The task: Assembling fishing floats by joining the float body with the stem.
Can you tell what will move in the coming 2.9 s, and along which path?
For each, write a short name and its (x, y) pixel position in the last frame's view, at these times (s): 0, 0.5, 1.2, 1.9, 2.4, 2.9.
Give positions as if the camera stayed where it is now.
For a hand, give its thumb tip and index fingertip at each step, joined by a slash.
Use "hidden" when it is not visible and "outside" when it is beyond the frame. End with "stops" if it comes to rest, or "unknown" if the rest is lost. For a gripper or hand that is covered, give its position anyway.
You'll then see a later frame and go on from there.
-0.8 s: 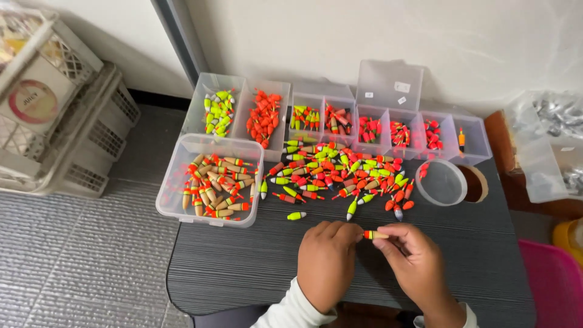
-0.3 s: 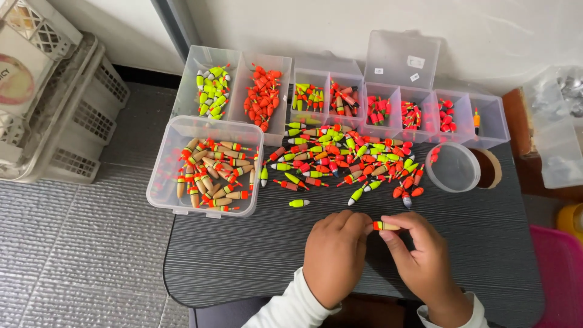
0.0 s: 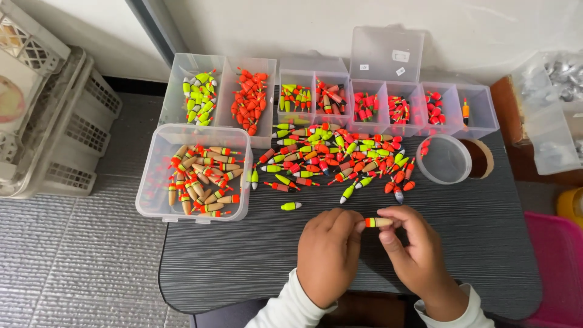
tan fishing float with orange tip and yellow band: (378, 222) (378, 223) (383, 236) (379, 231) stops
left hand: (362, 224)/(361, 226) (360, 224)/(360, 228) (369, 232)/(365, 238) (364, 229)/(362, 238) (361, 230)/(359, 238) (363, 229)/(358, 242)
right hand: (384, 229)/(382, 224) (388, 230)/(381, 218) (390, 237)/(385, 239) (382, 237)/(381, 227) (380, 238)/(378, 234) (383, 234)/(376, 236)

